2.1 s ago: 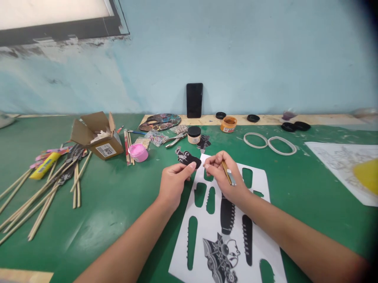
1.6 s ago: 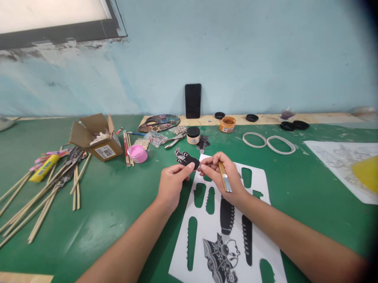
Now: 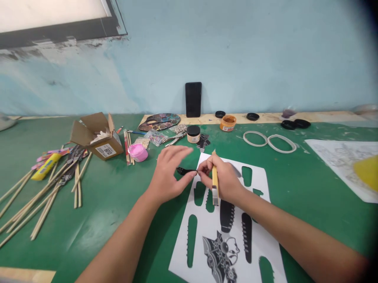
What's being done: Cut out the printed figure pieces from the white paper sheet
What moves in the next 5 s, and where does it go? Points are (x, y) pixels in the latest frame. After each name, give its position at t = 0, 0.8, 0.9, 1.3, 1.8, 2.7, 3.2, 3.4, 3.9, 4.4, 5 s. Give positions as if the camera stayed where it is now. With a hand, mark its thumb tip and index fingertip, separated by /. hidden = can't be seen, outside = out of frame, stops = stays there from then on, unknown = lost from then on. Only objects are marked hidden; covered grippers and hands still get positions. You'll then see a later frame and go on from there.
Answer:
left hand: (195, 171)/(191, 151) (195, 179)/(193, 186) (195, 179)/(193, 186) (195, 180)/(192, 186) (195, 179)/(192, 186) (194, 180)/(191, 186) (195, 179)/(193, 186) (195, 177)/(194, 184) (195, 174)/(192, 180) (195, 170)/(193, 178) (191, 159)/(194, 166)
right hand: (201, 174)/(212, 170) (200, 179)/(211, 174) (200, 179)/(211, 174) (198, 178)/(210, 174) (199, 179)/(209, 175) (199, 178)/(210, 174) (199, 178)/(209, 174) (200, 177)/(211, 172) (201, 172)/(211, 171) (199, 179)/(205, 175) (198, 173)/(209, 172)

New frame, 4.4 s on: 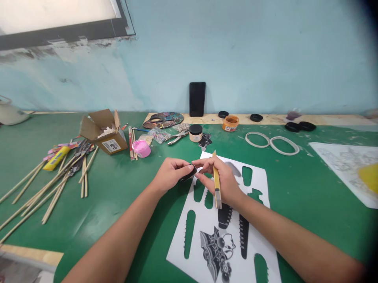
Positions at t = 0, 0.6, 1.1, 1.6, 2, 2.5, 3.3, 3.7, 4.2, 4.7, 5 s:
black patterned paper cutout: (189, 172) (189, 164) (195, 168) (201, 159) (199, 154) (199, 160) (198, 162) (199, 162) (200, 164) (195, 159) (197, 174)
yellow craft knife: (217, 184) (216, 180) (218, 178) (221, 174) (223, 173) (218, 177) (217, 176) (219, 174) (220, 173) (224, 173) (217, 179)
left hand: (195, 167)/(193, 175) (191, 156)/(195, 163) (197, 160)/(196, 163) (201, 162)/(198, 164) (196, 159)/(195, 162) (200, 161)/(198, 166) (201, 163)/(196, 171) (199, 163)/(197, 169) (200, 165)/(198, 171) (195, 159)/(192, 168) (201, 172)/(201, 176)
right hand: (198, 175)/(205, 172) (198, 170)/(209, 170) (200, 167)/(212, 170) (203, 159)/(217, 165) (206, 158)/(218, 165) (201, 165)/(213, 168) (202, 167)/(210, 167) (200, 167)/(212, 165) (201, 164)/(214, 163) (207, 160)/(216, 163) (197, 175)/(211, 168)

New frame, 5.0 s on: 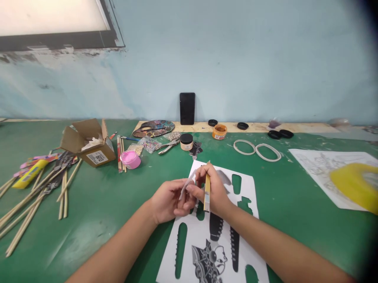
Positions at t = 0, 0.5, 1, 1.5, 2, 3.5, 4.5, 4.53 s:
black patterned paper cutout: (188, 186) (193, 187) (193, 178) (190, 176) (191, 176) hidden hidden hidden
yellow craft knife: (207, 191) (207, 189) (210, 189) (203, 193) (207, 191) (242, 133) outside outside
white paper sheet with printed figures and holes: (216, 225) (216, 225) (216, 225) (216, 225) (216, 225) (216, 225) (205, 233) (204, 232)
left hand: (192, 184)/(192, 188) (198, 189)/(197, 193) (194, 175)/(187, 185) (191, 173)/(186, 180) (191, 174)/(187, 180) (188, 141)/(179, 132) (197, 202)/(205, 193) (197, 203)/(205, 192)
right hand: (188, 188)/(201, 180) (189, 186)/(201, 177) (196, 174)/(205, 177) (194, 179)/(201, 184) (194, 178)/(202, 181) (224, 131)/(234, 136) (244, 279)/(243, 257) (243, 279)/(242, 255)

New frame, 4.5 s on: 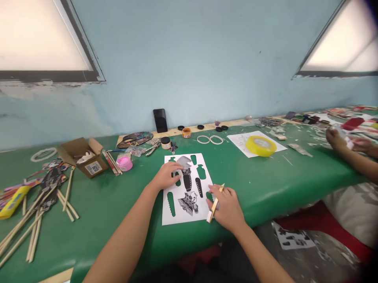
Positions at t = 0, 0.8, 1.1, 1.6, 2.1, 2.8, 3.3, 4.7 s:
yellow craft knife: (215, 204) (217, 200) (215, 203) (217, 202) (214, 204) (201, 235) (187, 228) (193, 157)
white paper sheet with printed figures and holes: (188, 185) (186, 180) (181, 176) (178, 175) (176, 184) (190, 181) (192, 179) (188, 165)
left hand: (181, 175)/(185, 169) (187, 174)/(189, 165) (185, 176)/(184, 165) (185, 186)/(185, 170) (180, 182)/(180, 174) (182, 189)/(184, 181) (180, 179)/(183, 175) (175, 163)/(181, 163)
right hand: (211, 199)/(209, 189) (211, 196)/(211, 191) (207, 199)/(208, 192) (213, 194)/(210, 189) (210, 196)/(210, 195) (200, 220)/(195, 217) (182, 220)/(181, 214) (180, 161)/(183, 163)

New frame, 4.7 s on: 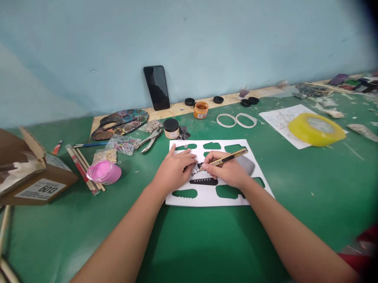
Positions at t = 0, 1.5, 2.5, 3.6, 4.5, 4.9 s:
yellow craft knife: (226, 159) (228, 158) (229, 157) (232, 160) (243, 159) (243, 157)
left hand: (191, 165)/(200, 164) (201, 168)/(201, 167) (202, 170)/(202, 165) (203, 169)/(201, 164) (198, 162)/(198, 160) (189, 154)/(186, 159)
right hand: (203, 165)/(206, 167) (204, 161)/(208, 165) (205, 161)/(206, 163) (207, 162)/(211, 166) (216, 156)/(220, 160) (215, 154)/(220, 158)

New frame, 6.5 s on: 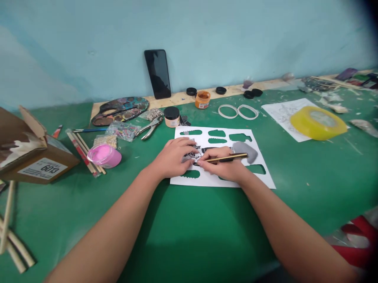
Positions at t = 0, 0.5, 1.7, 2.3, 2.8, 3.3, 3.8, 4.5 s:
right hand: (200, 163)/(200, 165) (199, 162)/(200, 166) (199, 164)/(198, 168) (201, 165)/(200, 169) (202, 164)/(201, 168) (205, 165)/(204, 168) stops

